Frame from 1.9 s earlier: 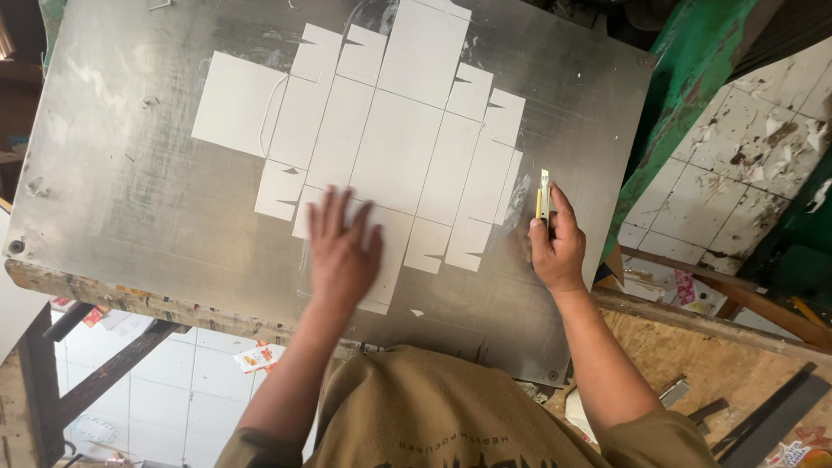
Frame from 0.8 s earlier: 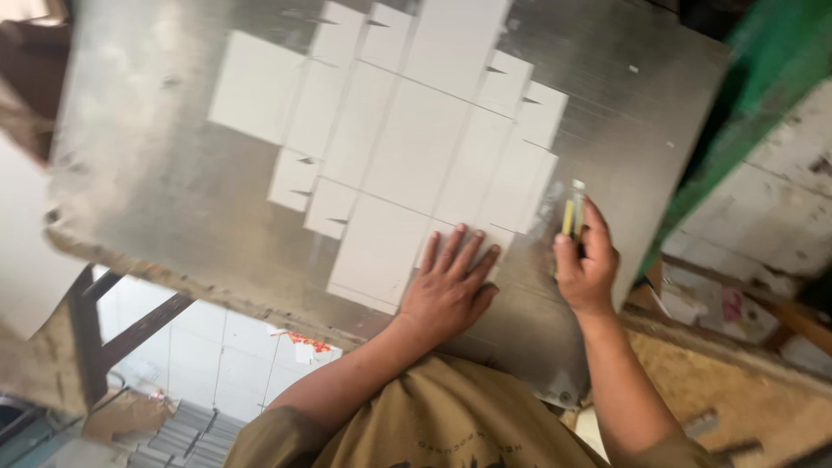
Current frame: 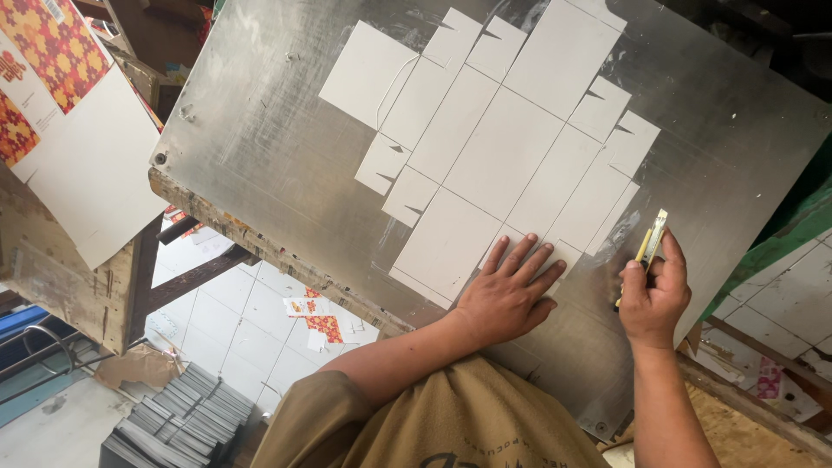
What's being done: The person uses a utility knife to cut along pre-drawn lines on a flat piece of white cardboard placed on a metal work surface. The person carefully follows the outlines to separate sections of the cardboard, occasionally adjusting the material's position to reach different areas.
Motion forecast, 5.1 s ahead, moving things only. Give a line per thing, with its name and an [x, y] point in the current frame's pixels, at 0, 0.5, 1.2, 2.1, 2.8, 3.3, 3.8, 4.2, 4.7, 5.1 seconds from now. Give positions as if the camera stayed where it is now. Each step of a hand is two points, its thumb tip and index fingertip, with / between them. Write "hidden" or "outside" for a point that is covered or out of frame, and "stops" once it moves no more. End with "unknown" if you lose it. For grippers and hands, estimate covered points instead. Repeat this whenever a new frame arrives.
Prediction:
yellow utility knife: [646, 251] [649, 248] [624, 255] [591, 272] [580, 273] [589, 276] [579, 282] [575, 281] [562, 271] [555, 267]
left hand: [554, 302]/[563, 264] [552, 304]/[562, 265] [542, 303]/[550, 272] [537, 287]/[543, 250] [534, 289]/[540, 253] [529, 291]/[533, 267] [527, 306]/[533, 285] [529, 304]/[534, 283] [544, 299]/[555, 265] [537, 297]/[550, 271]
right hand: [636, 264]/[666, 229] [631, 261]/[661, 230] [615, 271]/[629, 231] [585, 290]/[592, 246] [578, 293]/[580, 249] [586, 295]/[590, 250] [577, 301]/[576, 255] [569, 302]/[576, 255] [556, 291]/[566, 241] [551, 289]/[554, 237]

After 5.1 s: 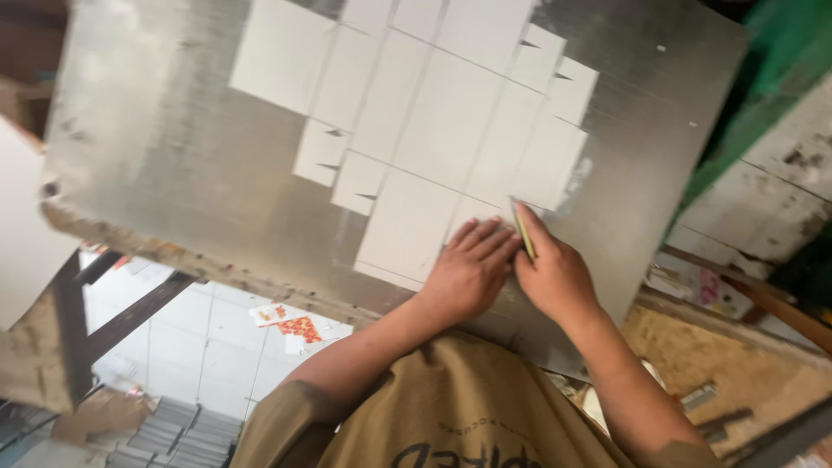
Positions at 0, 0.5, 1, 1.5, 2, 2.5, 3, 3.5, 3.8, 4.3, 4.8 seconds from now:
yellow utility knife: [524, 233] [528, 237] [531, 238] [500, 265] [368, 208] [341, 189] [336, 188] [337, 187] [331, 185] [329, 185] [359, 183]
left hand: [513, 266]/[520, 238] [504, 270]/[509, 245] [450, 236]/[450, 214] [358, 174]/[343, 140] [344, 173]/[342, 160] [314, 181]/[335, 159] [307, 178]/[333, 156] [303, 177]/[331, 157] [302, 176]/[329, 159] [307, 186]/[331, 167] [316, 212]/[334, 184]
right hand: [524, 255]/[519, 203] [522, 258]/[526, 209] [523, 258]/[530, 208] [493, 266]/[495, 213] [363, 211]/[371, 155] [340, 195]/[356, 143] [333, 191]/[354, 142] [330, 187]/[356, 142] [327, 182]/[353, 141] [322, 183]/[344, 138] [354, 193]/[353, 147]

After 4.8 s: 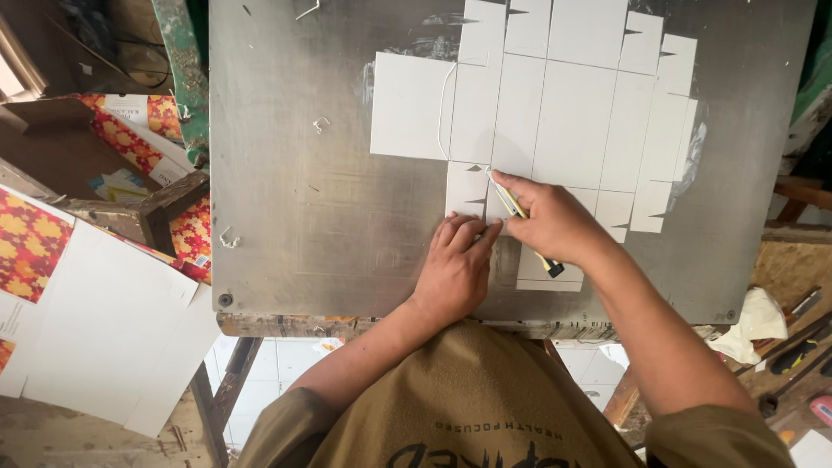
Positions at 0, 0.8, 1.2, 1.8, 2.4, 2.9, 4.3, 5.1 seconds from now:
yellow utility knife: [516, 213] [513, 213] [515, 215] [516, 221] [643, 230] [659, 224] hidden [650, 231]
left hand: [486, 252]/[500, 222] [530, 272]/[507, 213] [532, 275]/[509, 215] [528, 273]/[511, 220] [547, 276]/[545, 232] [645, 277]/[653, 221] [656, 278]/[655, 213] [641, 285]/[642, 222]
right hand: [517, 225]/[495, 181] [512, 229]/[490, 182] [515, 228]/[491, 183] [517, 231]/[492, 189] [630, 246]/[644, 188] [657, 231]/[652, 181] [664, 230]/[647, 185] [649, 237]/[646, 188]

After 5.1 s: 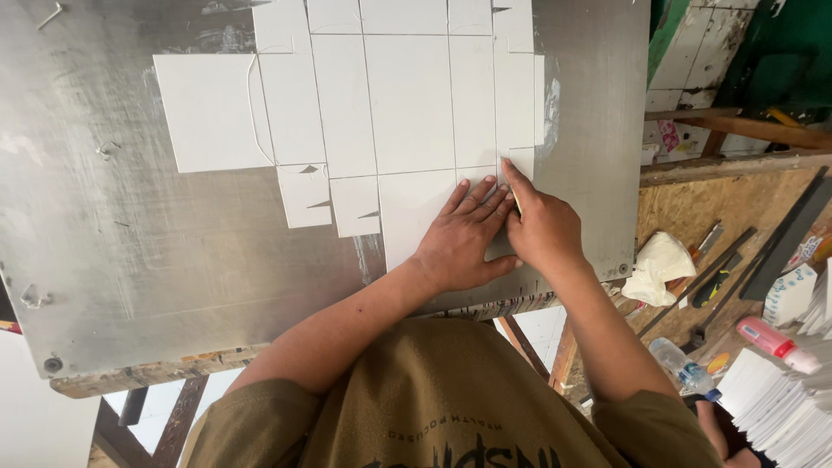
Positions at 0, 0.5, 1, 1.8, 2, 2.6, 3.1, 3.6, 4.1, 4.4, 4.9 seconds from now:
yellow utility knife: [516, 205] [505, 204] [501, 211] [501, 208] [502, 205] [500, 205] [496, 204] [523, 225] [568, 202] [575, 213] [565, 237]
left hand: [517, 263]/[510, 197] [497, 265]/[501, 200] [488, 266]/[497, 208] [482, 269]/[496, 210] [484, 265]/[496, 206] [486, 260]/[496, 202] [479, 260]/[489, 209] [482, 202]/[487, 158] [498, 196]/[493, 156] [498, 190]/[502, 154] [496, 187]/[497, 156]
right hand: [516, 211]/[505, 161] [501, 209]/[505, 165] [491, 209]/[502, 169] [494, 213]/[511, 171] [494, 208]/[509, 166] [496, 207]/[505, 166] [489, 201]/[503, 167] [520, 220]/[542, 177] [567, 197]/[580, 158] [571, 213]/[571, 178] [569, 256]/[567, 222]

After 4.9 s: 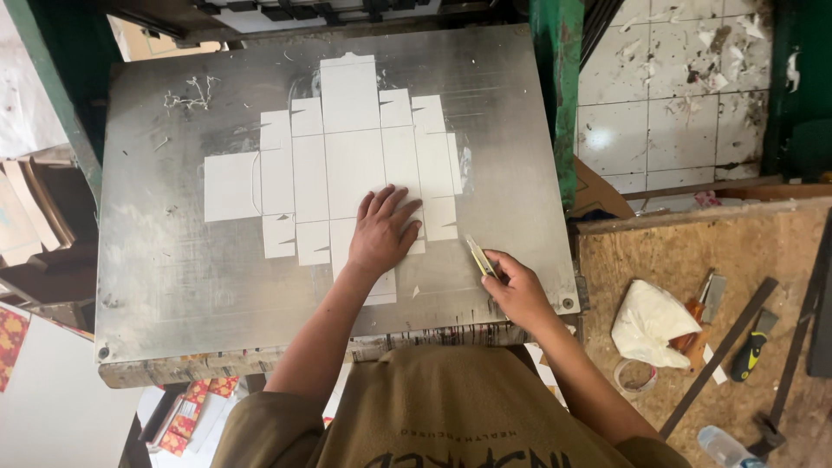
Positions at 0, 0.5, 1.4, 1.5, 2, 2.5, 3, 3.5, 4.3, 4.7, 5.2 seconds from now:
yellow utility knife: [484, 264] [473, 288] [678, 379] [690, 376] [701, 366] [724, 357] [746, 365] [713, 379] [432, 289] [458, 246] [449, 225]
crumpled white tissue: [653, 324] [653, 324] [653, 323] [652, 323] [669, 317] [673, 307] [668, 316] stops
tiny white scrap: hidden hidden hidden hidden hidden [715, 343] [723, 342] [500, 267] [408, 255] [443, 210] [463, 186]
left hand: [419, 225]/[419, 203] [416, 221]/[420, 199] [418, 218]/[415, 192] [430, 214]/[428, 195] [682, 344]/[685, 338] [713, 342]/[712, 338] [709, 338]/[706, 333] [513, 264]/[517, 253] [407, 269]/[404, 249] [403, 217]/[405, 192] [414, 211]/[412, 175]
right hand: [488, 279]/[486, 252] [475, 305]/[476, 275] [683, 367]/[676, 368] [688, 360]/[686, 360] [694, 350]/[697, 348] [714, 346]/[714, 345] [731, 348]/[744, 342] [691, 367]/[696, 346] [414, 290]/[412, 257] [442, 239]/[447, 210] [447, 238]/[466, 187]

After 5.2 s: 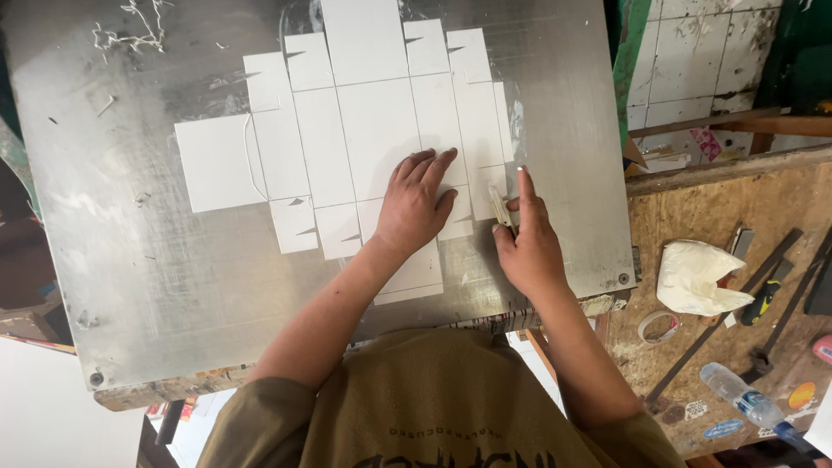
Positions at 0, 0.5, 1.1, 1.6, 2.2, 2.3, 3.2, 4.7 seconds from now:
yellow utility knife: [503, 216] [488, 219] [485, 224] [488, 223] [484, 223] [484, 223] [485, 226] [476, 199]
tiny white scrap: [520, 168] [501, 167] [500, 170] [503, 171] [498, 172] [496, 173] [499, 173] hidden
left hand: [451, 194]/[452, 151] [425, 212]/[417, 175] [424, 209]/[417, 175] [463, 195]/[463, 161] [460, 194]/[459, 162] [460, 194]/[459, 162] [466, 188]/[469, 155] [446, 155]/[450, 149]
right hand: [499, 230]/[525, 170] [487, 229]/[505, 171] [483, 227]/[503, 175] [484, 224]/[506, 175] [480, 226]/[500, 175] [480, 227]/[500, 176] [482, 223]/[505, 177] [485, 194]/[475, 178]

